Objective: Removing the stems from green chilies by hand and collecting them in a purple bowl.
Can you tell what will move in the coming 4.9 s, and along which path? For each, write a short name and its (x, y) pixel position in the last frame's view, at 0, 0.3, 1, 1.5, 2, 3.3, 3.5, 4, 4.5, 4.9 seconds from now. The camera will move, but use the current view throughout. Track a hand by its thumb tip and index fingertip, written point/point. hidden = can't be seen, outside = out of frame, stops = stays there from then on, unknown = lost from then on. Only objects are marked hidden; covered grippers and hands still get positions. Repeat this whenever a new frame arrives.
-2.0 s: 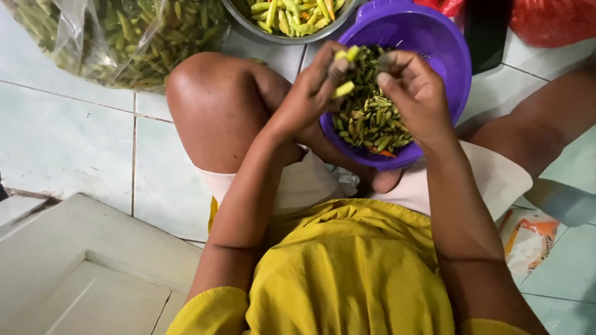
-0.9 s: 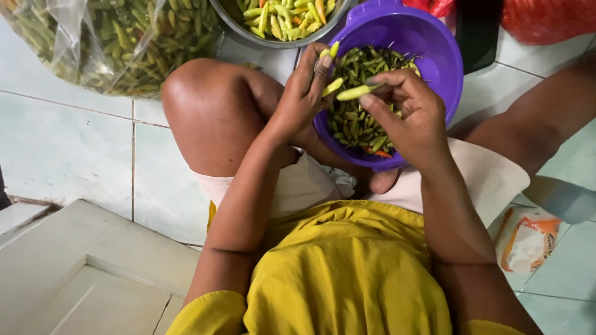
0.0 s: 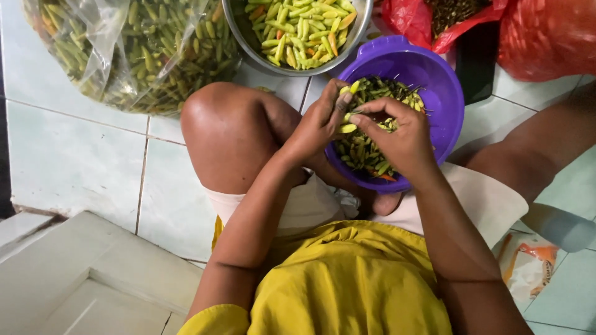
bunch of green chilies: (347, 112) (348, 112) (339, 101) (342, 101) (341, 104) (348, 112) (350, 115) (346, 115) (341, 109) (344, 109)
long pale green chili: (348, 117) (349, 119) (340, 107) (343, 107) (342, 111) (348, 121) (349, 124) (347, 123) (342, 116) (345, 117)
pale green chili: hidden hidden hidden (374, 108) (353, 101) (352, 113) (355, 116) (351, 115) (347, 108) (350, 108)
left hand: (348, 96)/(351, 90) (350, 96)/(355, 89) (337, 87)/(339, 77) (342, 87)/(341, 77) (339, 89)/(340, 84) (349, 99)/(351, 91) (352, 100)/(354, 90) (346, 98)/(349, 89) (341, 93)/(343, 82) (345, 95)/(345, 83)
right hand: (354, 119)/(360, 112) (360, 112)/(356, 113) (358, 121)/(353, 107) (390, 115)/(389, 106) (368, 105)/(366, 96) (367, 119)/(362, 112) (372, 119)/(361, 110) (402, 99)/(399, 88) (357, 124)/(354, 115) (384, 110)/(384, 97)

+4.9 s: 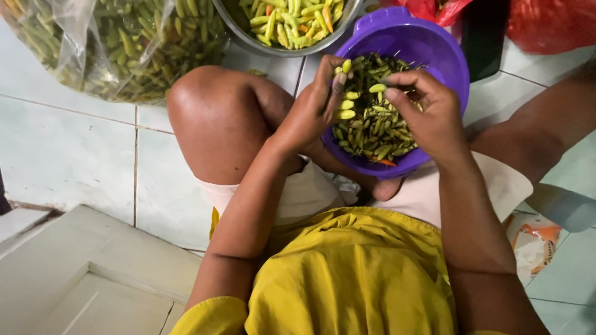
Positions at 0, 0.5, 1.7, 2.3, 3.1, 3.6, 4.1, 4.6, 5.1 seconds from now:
bunch of green chilies: (346, 96) (348, 99) (346, 103) (346, 110) (337, 108) (338, 112) (331, 117) (314, 75) outside
long pale green chili: (346, 104) (348, 105) (345, 111) (347, 115) (337, 111) (339, 115) (329, 121) hidden hidden
pale green chili: (351, 95) hidden hidden (353, 108) (344, 104) (346, 108) (338, 115) hidden hidden
short pale green chili: (377, 88) (351, 93) (350, 95) hidden hidden hidden hidden hidden hidden
left hand: (346, 81)/(345, 67) (347, 79)/(353, 67) (345, 79)/(353, 73) (342, 91)/(352, 100) (334, 81)/(342, 87) (337, 85)/(345, 90) (338, 95)/(341, 100) (310, 54)/(318, 42) (319, 17)/outside
right hand: (388, 96)/(388, 81) (361, 90)/(360, 84) (352, 92)/(348, 94) (352, 97)/(347, 96) (370, 80)/(366, 67) (358, 102)/(358, 94) (380, 95)/(371, 93) (374, 109)/(374, 87) (375, 127)/(368, 115)

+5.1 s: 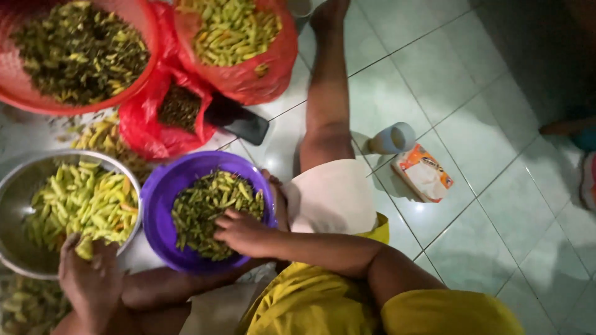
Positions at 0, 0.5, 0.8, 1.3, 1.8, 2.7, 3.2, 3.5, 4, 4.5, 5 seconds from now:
bunch of green chilies: (85, 248) (71, 241) hidden hidden hidden hidden hidden hidden hidden hidden hidden
left hand: (108, 245)/(80, 237) (63, 244)/(67, 232) (48, 258)/(19, 232) (74, 253)/(71, 223) (99, 242)/(97, 222) (173, 242)/(171, 229) (175, 243)/(176, 226) (180, 244)/(179, 228) (186, 243)/(189, 227) (183, 244)/(187, 225) (187, 252)/(185, 231)
right hand: (230, 240)/(220, 237) (231, 244)/(223, 240) (233, 233)/(221, 232) (218, 222)/(209, 214) (208, 218)/(201, 204) (210, 219)/(205, 209) (194, 230)/(187, 221) (193, 231)/(190, 223) (190, 236)/(188, 234) (194, 235)/(184, 233) (224, 138)/(213, 122)

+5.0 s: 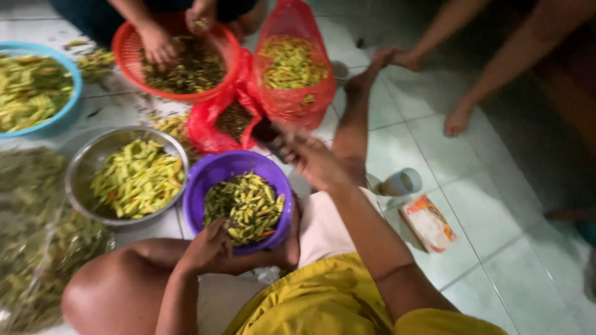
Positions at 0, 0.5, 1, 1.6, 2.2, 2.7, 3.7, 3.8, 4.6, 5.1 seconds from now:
left hand: (230, 236)/(232, 221) (224, 228)/(231, 220) (217, 228)/(219, 214) (223, 235)/(223, 226) (235, 239)/(232, 224) (231, 236)/(233, 224) (216, 234)/(224, 228) (212, 230)/(211, 221) (206, 232)/(203, 223) (196, 228)/(198, 221)
right hand: (293, 138)/(287, 127) outside (290, 174)/(274, 145) (236, 232)/(233, 233) (236, 230)/(238, 227) (244, 226)/(244, 225) (253, 209)/(246, 195) (248, 231)/(240, 223) (248, 235)/(238, 231) (251, 224)/(247, 221)

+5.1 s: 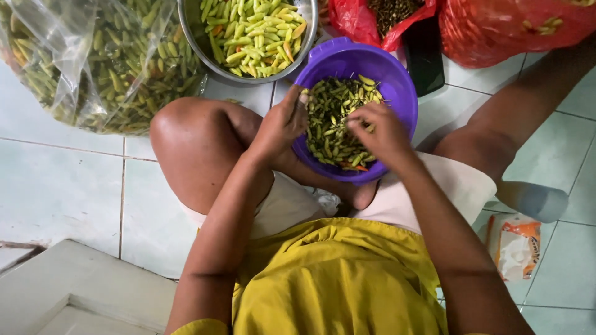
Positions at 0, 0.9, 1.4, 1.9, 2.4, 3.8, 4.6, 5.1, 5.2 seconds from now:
small green chili: hidden hidden hidden (361, 114) (356, 117) (324, 99) hidden hidden hidden
pale green chili: hidden hidden hidden hidden hidden hidden (360, 106) (352, 120) (352, 123)
left hand: (305, 99)/(305, 88) (271, 72)/(256, 42) (287, 71)/(269, 44) (338, 115)/(347, 97) (346, 131)/(355, 110) (327, 109)/(326, 78) (342, 120)/(357, 96) (344, 126)/(350, 114) (343, 127)/(352, 114)

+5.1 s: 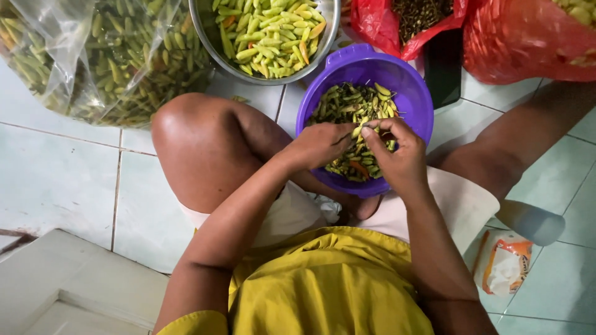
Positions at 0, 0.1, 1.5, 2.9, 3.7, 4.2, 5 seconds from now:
pale green chili: (358, 130) (357, 133) (345, 133) (347, 124) hidden hidden hidden
orange chili: (359, 168) (359, 168) (359, 168) hidden (352, 126) (343, 133) (352, 137)
left hand: (347, 135)/(354, 122) (347, 135)/(356, 122) (344, 151)/(333, 150) (338, 130)/(343, 123) (337, 133)/(344, 118) (335, 138)/(342, 126) (340, 138)/(343, 131)
right hand: (364, 130)/(369, 130) (366, 133)/(366, 133) (350, 130)/(352, 126) (355, 166)/(357, 155) (367, 128)/(377, 127) (350, 132)/(362, 135) (366, 135)/(363, 133)

